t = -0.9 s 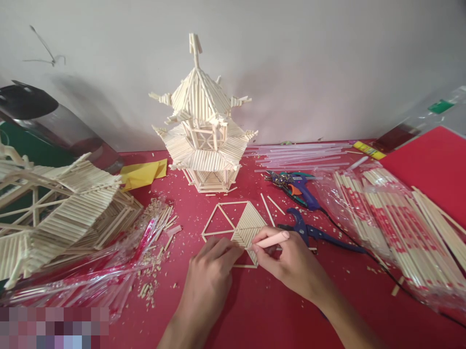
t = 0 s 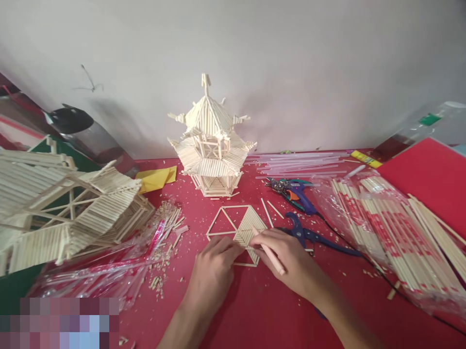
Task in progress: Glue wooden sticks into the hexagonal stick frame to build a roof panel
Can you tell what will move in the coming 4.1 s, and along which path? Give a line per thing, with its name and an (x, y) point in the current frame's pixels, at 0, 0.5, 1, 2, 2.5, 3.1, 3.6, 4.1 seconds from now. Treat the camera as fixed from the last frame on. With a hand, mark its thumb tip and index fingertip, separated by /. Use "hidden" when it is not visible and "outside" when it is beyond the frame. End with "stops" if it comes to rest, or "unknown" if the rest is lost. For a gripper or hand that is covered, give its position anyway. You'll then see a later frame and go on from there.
pink marking pen: (271, 256) (277, 282) (266, 280) (275, 241) (282, 247) (286, 269) (352, 316) (335, 324)
left hand: (225, 256)/(245, 253) (199, 239)/(216, 230) (189, 228)/(200, 220) (214, 239)/(225, 230) (217, 240)/(227, 231) (220, 238)/(227, 233) (230, 242)/(235, 237) (233, 249)/(242, 243)
right hand: (259, 246)/(251, 251) (256, 248)/(252, 257) (253, 249)/(250, 257) (259, 246)/(253, 252) (260, 248)/(256, 253) (257, 248)/(254, 252) (277, 242)/(261, 240) (262, 246)/(259, 247)

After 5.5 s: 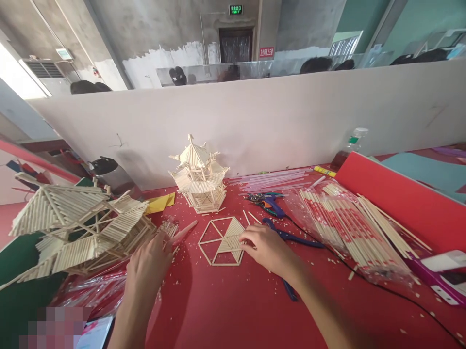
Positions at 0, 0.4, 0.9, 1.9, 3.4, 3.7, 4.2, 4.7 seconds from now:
blue long-handled cutter: (282, 235) (282, 235) (282, 235) (268, 236) (215, 240) stops
long wooden stick: (239, 249) (234, 250) (231, 245) (233, 216) (238, 222) stops
left hand: (166, 242)/(167, 245) (199, 242)/(204, 244) (214, 243)/(219, 245) (201, 234)/(207, 235) (204, 241)/(211, 243) stops
right hand: (242, 244)/(242, 246) (239, 246)/(239, 253) (237, 241)/(237, 247) (277, 244)/(269, 230) (234, 243)/(226, 240) stops

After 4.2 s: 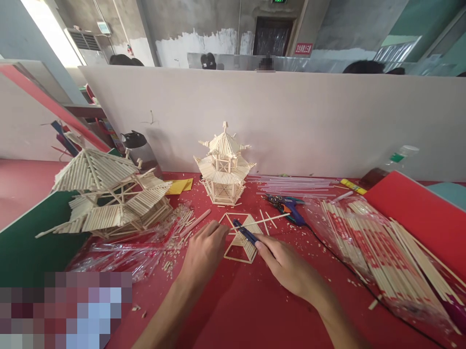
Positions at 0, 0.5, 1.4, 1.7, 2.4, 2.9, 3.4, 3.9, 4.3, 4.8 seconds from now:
blue long-handled cutter: (249, 236) (248, 235) (247, 236) (247, 238) (247, 246) (245, 241) (271, 238) (288, 250) (296, 250) (296, 250)
long wooden stick: (259, 222) (259, 223) (258, 224) (257, 222) (258, 219) (257, 215) (235, 213) (207, 220) stops
short wooden stick piece: hidden hidden hidden hidden hidden hidden hidden hidden (231, 234) (240, 243)
left hand: (222, 232)/(228, 234) (222, 232)/(228, 235) (222, 232)/(228, 235) (222, 234)/(233, 222) (221, 248)/(247, 246) (221, 239)/(247, 237) (215, 236)/(233, 224) (179, 249)/(200, 238) (219, 242)/(228, 234) (236, 242)/(238, 248)
right hand: (255, 241)/(244, 234) (255, 242)/(243, 233) (254, 243)/(245, 246) (255, 244)/(244, 246) (257, 249)/(251, 257) (253, 244)/(258, 251) (273, 241)/(280, 243) (291, 253)/(296, 244) (253, 245)/(248, 235) (247, 244)/(245, 248)

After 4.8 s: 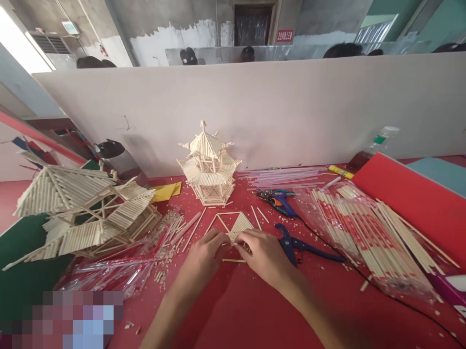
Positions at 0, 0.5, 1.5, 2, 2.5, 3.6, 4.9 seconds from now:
left hand: (226, 243)/(230, 249) (225, 246)/(230, 251) (222, 249)/(229, 245) (213, 241)/(221, 236) (220, 244)/(227, 239) (212, 243)/(219, 240) (226, 248)/(236, 251)
right hand: (239, 244)/(237, 248) (249, 241)/(240, 237) (243, 246)/(236, 244) (240, 245)/(234, 242) (240, 246)/(234, 243) (241, 249)/(236, 245) (284, 205)/(286, 203)

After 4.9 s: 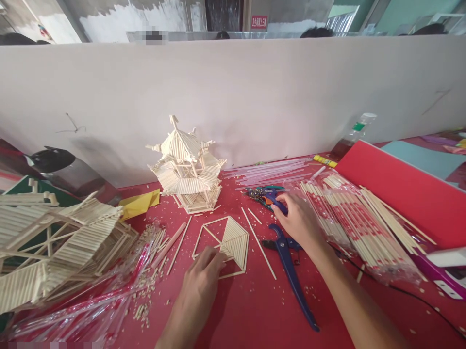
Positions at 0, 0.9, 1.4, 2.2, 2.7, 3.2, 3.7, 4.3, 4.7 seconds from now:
blue hot glue gun: (272, 199) (279, 188) (278, 207) (270, 261) (269, 266) (271, 266) (268, 267) (269, 268) (257, 265)
short wooden stick piece: (228, 259) (224, 263) (233, 275) (221, 263) (223, 263) (223, 264) (221, 263) (209, 249) (209, 250)
left hand: (217, 264)/(229, 264) (213, 263)/(220, 271) (227, 277)/(234, 279) (216, 263)/(218, 271) (217, 265)/(221, 271) (215, 268)/(220, 272) (213, 268)/(217, 273) (203, 255)/(207, 254) (203, 255)/(207, 257)
right hand: (276, 204)/(277, 201) (279, 205)/(277, 194) (273, 224)/(270, 208) (264, 264)/(276, 265) (263, 264)/(273, 266) (265, 264)/(276, 268) (264, 265)/(272, 266) (263, 272)/(272, 269) (251, 270)/(261, 268)

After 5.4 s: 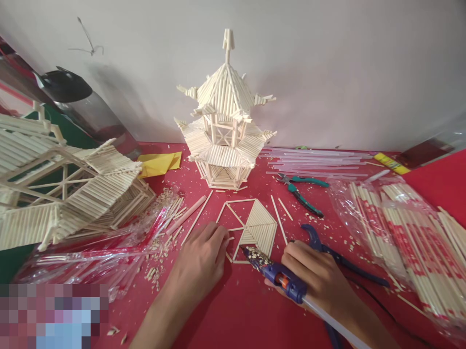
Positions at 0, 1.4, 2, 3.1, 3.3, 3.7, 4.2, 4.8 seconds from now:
blue hot glue gun: (281, 277) (362, 256) (293, 196) (317, 197) stops
short wooden stick piece: (231, 238) (236, 240) (254, 247) (255, 247) (255, 246) (250, 248) (247, 248) (251, 246)
left hand: (224, 239)/(227, 245) (228, 241)/(230, 246) (238, 252)/(252, 253) (245, 249)/(252, 250) (245, 249)/(252, 249) (225, 239)/(235, 237) (221, 240)/(233, 242) (243, 246)/(250, 240)
right hand: (275, 269)/(289, 279) (348, 284)/(335, 276) (300, 209)/(305, 208) (301, 219)/(303, 222) (277, 235)/(271, 239) (257, 246)/(252, 249) (254, 245)/(251, 251) (273, 234)/(259, 237)

